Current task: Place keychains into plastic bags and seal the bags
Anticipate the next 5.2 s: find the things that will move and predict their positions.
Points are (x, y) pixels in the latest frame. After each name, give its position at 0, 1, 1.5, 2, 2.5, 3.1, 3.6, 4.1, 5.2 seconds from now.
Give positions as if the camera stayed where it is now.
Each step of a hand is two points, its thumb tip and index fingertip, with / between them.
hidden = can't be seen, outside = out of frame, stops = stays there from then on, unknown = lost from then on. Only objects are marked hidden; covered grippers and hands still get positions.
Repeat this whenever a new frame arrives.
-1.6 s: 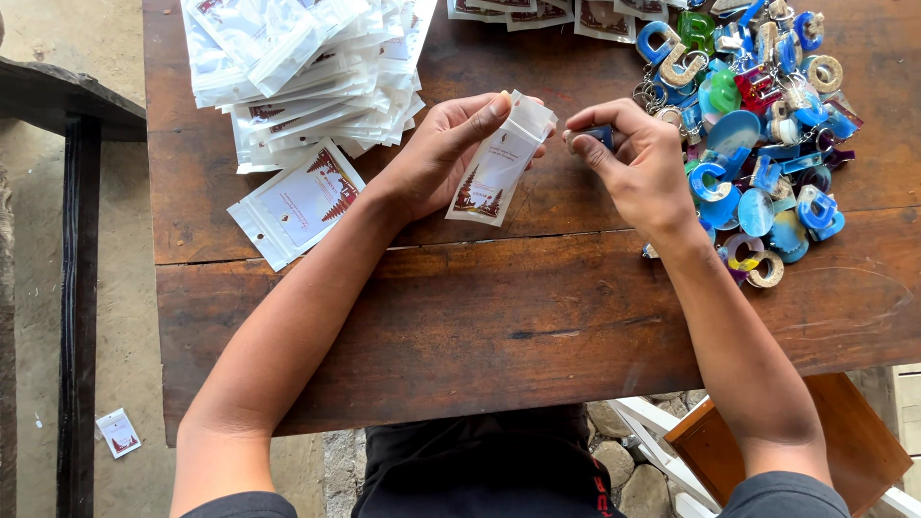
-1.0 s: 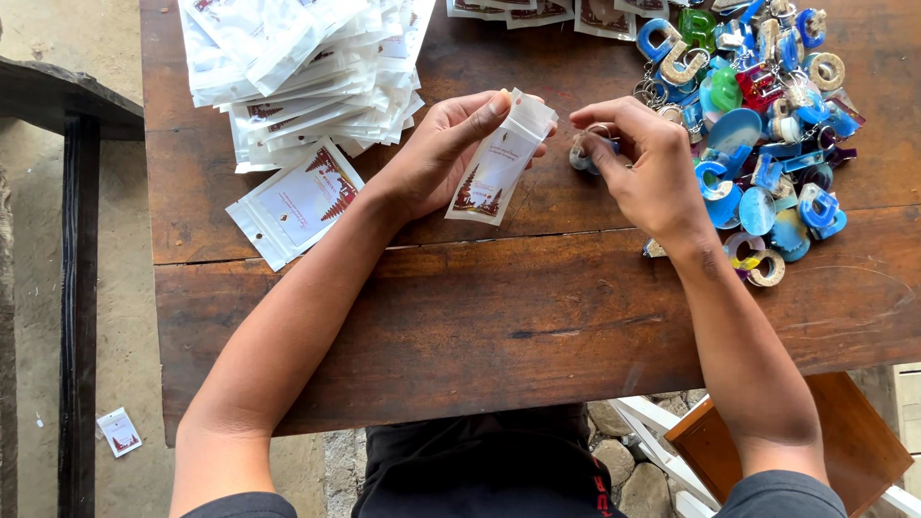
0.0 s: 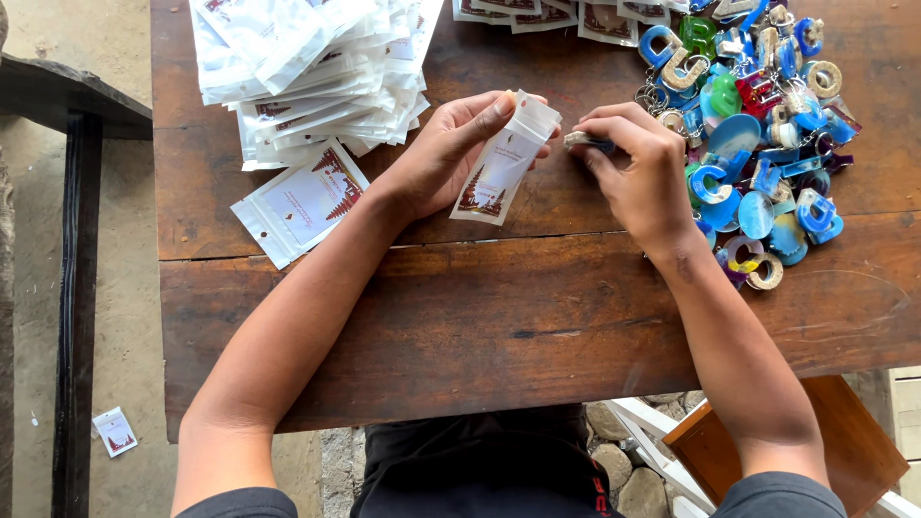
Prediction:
blue and gold letter keychain: (587, 141) (597, 122) (590, 131) (579, 132) (579, 133) (572, 152) (577, 168) (578, 165) (575, 188)
right hand: (573, 145)/(579, 129) (602, 122)/(594, 106) (593, 131)/(592, 121) (580, 138)/(580, 124) (577, 143)/(576, 122) (574, 152)/(579, 146) (570, 173)/(578, 164) (570, 189)/(568, 143) (569, 205)/(570, 175)

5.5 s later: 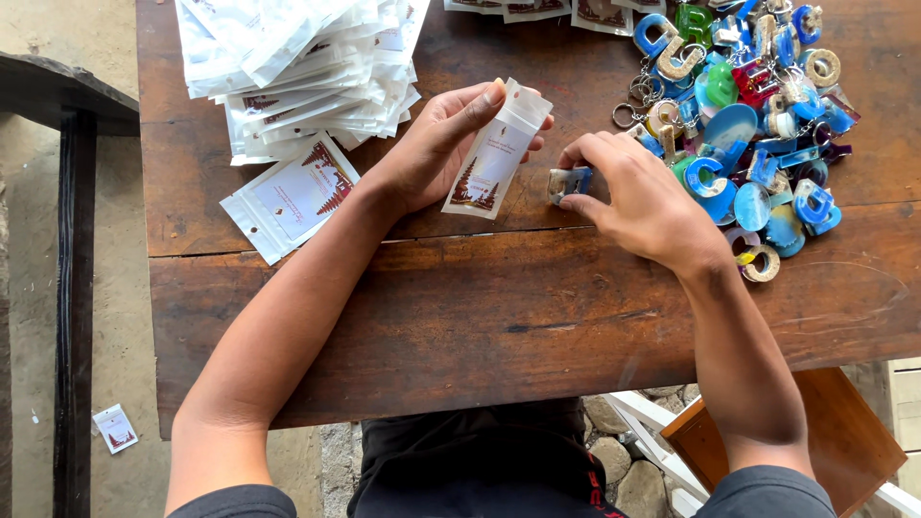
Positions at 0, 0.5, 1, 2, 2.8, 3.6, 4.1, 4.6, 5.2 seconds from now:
printed clear zip bag: (497, 151) (495, 151) (494, 150) (496, 179) (496, 195) (489, 194) (484, 185) (496, 170) (500, 188)
blue and gold letter keychain: (570, 184) (566, 192) (574, 159) (576, 141) (543, 177) (523, 179) (511, 170) (493, 183) (493, 198)
left hand: (498, 95)/(540, 105) (497, 94)/(539, 102) (495, 92)/(538, 101) (523, 130)/(549, 151) (539, 161)/(556, 150) (537, 149)/(554, 150) (532, 131)/(557, 142) (517, 115)/(551, 135) (541, 137)/(564, 149)
right hand: (562, 206)/(564, 174) (556, 207)/(550, 173) (563, 176)/(561, 155) (576, 148)/(594, 119) (553, 182)/(558, 159) (535, 176)/(541, 165) (528, 161)/(537, 155) (578, 150)/(540, 164) (525, 192)/(520, 197)

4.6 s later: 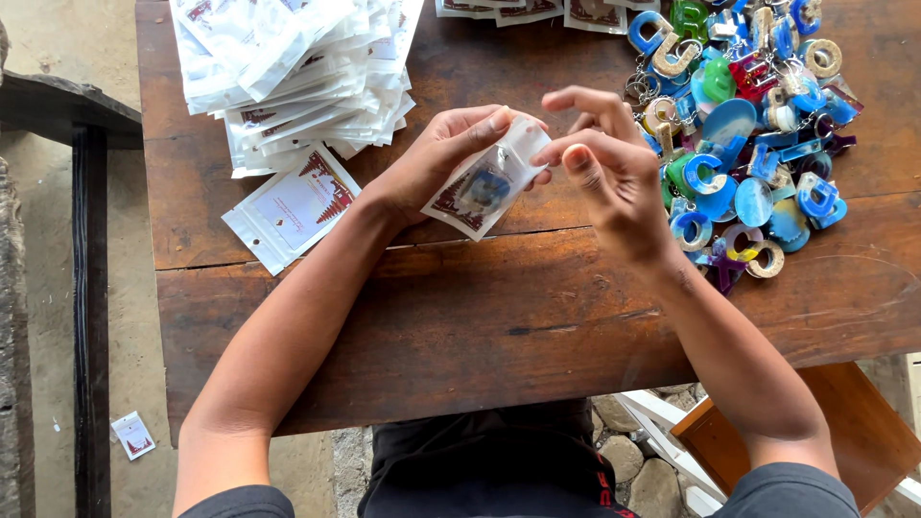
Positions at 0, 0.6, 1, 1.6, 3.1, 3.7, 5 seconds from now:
printed clear zip bag: (489, 176) (493, 193) (500, 169) (514, 167) (523, 185) (522, 185) (506, 113)
blue and gold letter keychain: (486, 189) (488, 203) (491, 192) (504, 189) (525, 208) (524, 208) (508, 136)
left hand: (507, 121)/(543, 139) (532, 141)/(557, 152) (504, 109)/(538, 123) (516, 119)/(539, 132) (519, 144)/(524, 101) (519, 146)/(526, 100) (458, 84)/(450, 48)
right hand: (568, 154)/(533, 168) (518, 197)/(514, 201) (537, 153)/(567, 102) (539, 141)/(558, 116) (554, 141)/(565, 110) (555, 142)/(564, 110) (535, 147)/(547, 128)

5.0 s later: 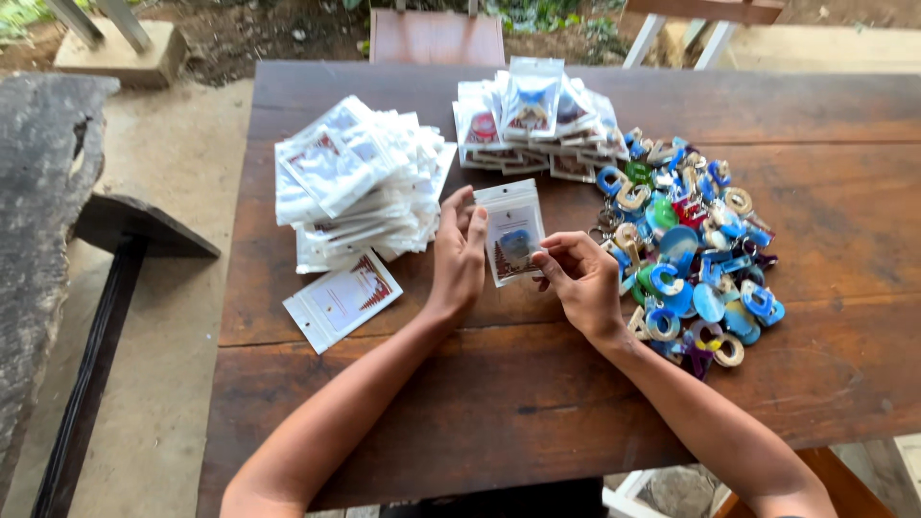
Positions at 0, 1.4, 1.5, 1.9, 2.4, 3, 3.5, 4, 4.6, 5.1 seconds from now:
printed clear zip bag: (512, 232) (507, 203) (508, 199) (515, 200) (533, 119) (575, 67) (577, 90) (564, 87) stops
blue and gold letter keychain: (514, 248) (516, 217) (516, 211) (524, 213) (543, 129) hidden hidden (566, 96) stops
left hand: (479, 211)/(472, 188) (503, 218)/(496, 194) (503, 219)/(496, 191) (509, 221)/(502, 188) (490, 215)/(489, 193) (493, 217)/(496, 197) (496, 217)/(502, 202) stops
right hand: (535, 255)/(543, 243) (551, 224)/(561, 224) (555, 222)/(561, 214) (543, 235)/(548, 215) (562, 151)/(571, 139) (605, 87)/(613, 84) (603, 111)/(603, 103) (588, 109)/(595, 96) (559, 119)/(582, 78) (518, 142)/(520, 101)

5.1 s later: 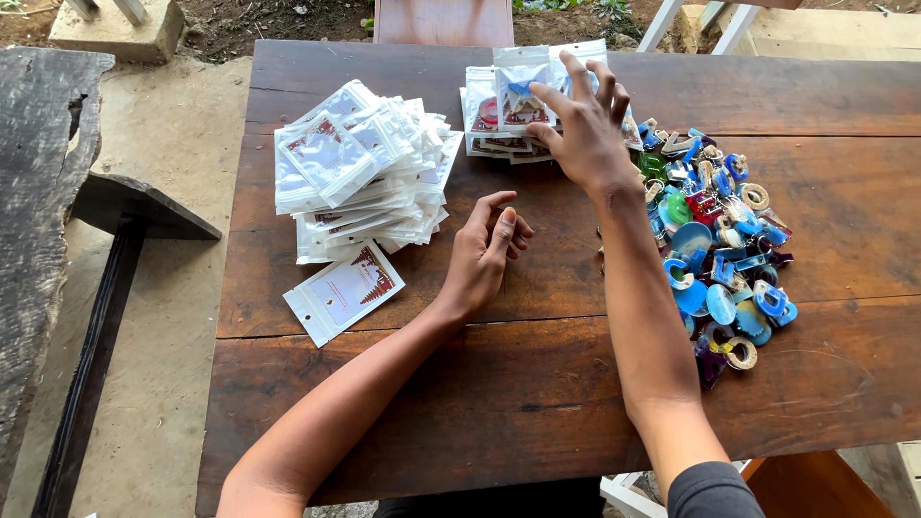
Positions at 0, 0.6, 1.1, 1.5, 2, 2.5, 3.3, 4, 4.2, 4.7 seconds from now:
zip bag with blue and white keychain: (521, 86) (521, 86) (521, 86) (521, 86) (521, 86) (521, 86) (521, 86) (451, 81) (482, 53) (544, 71)
left hand: (511, 212)/(518, 198) (512, 213)/(519, 199) (517, 217)/(531, 215) (520, 220)/(535, 219) (524, 225)/(538, 222) (417, 141)/(363, 88) (447, 183)/(416, 138) (453, 181)/(416, 138) stops
right hand: (531, 131)/(535, 88) (548, 98)/(563, 56) (652, 111)/(650, 82) (646, 250)/(643, 236) (539, 258)/(540, 240) (541, 259)/(534, 236) (504, 173)/(501, 170) (465, 105)/(462, 81) (499, 69)/(499, 54) (554, 83)/(567, 80)

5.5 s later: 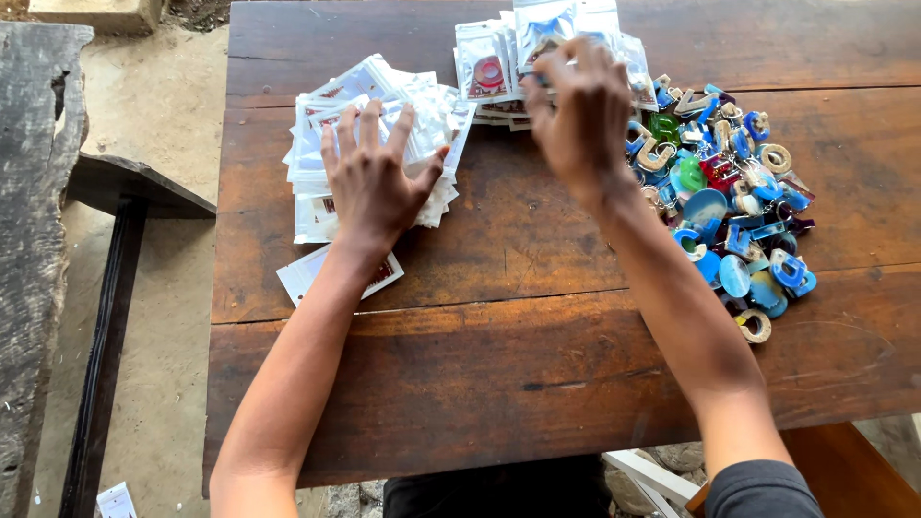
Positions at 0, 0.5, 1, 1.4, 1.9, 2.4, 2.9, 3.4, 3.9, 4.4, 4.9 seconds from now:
pair of empty printed zip bags: (325, 275) (337, 283) (455, 324) (482, 305) (496, 283) (494, 281) (549, 240) (548, 231) (544, 216) (543, 220) (528, 231)
left hand: (448, 151)/(410, 106) (447, 143)/(406, 99) (450, 147)/(409, 102) (451, 150)/(421, 101) (464, 154)/(432, 104) (460, 135)/(441, 110) (526, 205)/(534, 150) (550, 229)/(509, 168) (522, 219)/(508, 170) (550, 252)/(524, 170) (541, 245)/(530, 182)
right hand: (529, 80)/(540, 77) (388, 340)/(369, 282) (453, 350)/(472, 301) (467, 331)/(476, 267) (483, 294)/(496, 249) (485, 290)/(501, 251) (543, 239)/(553, 229) (562, 220)/(545, 229) (549, 223)/(535, 236) (558, 213)/(535, 251) (548, 219)/(528, 215)

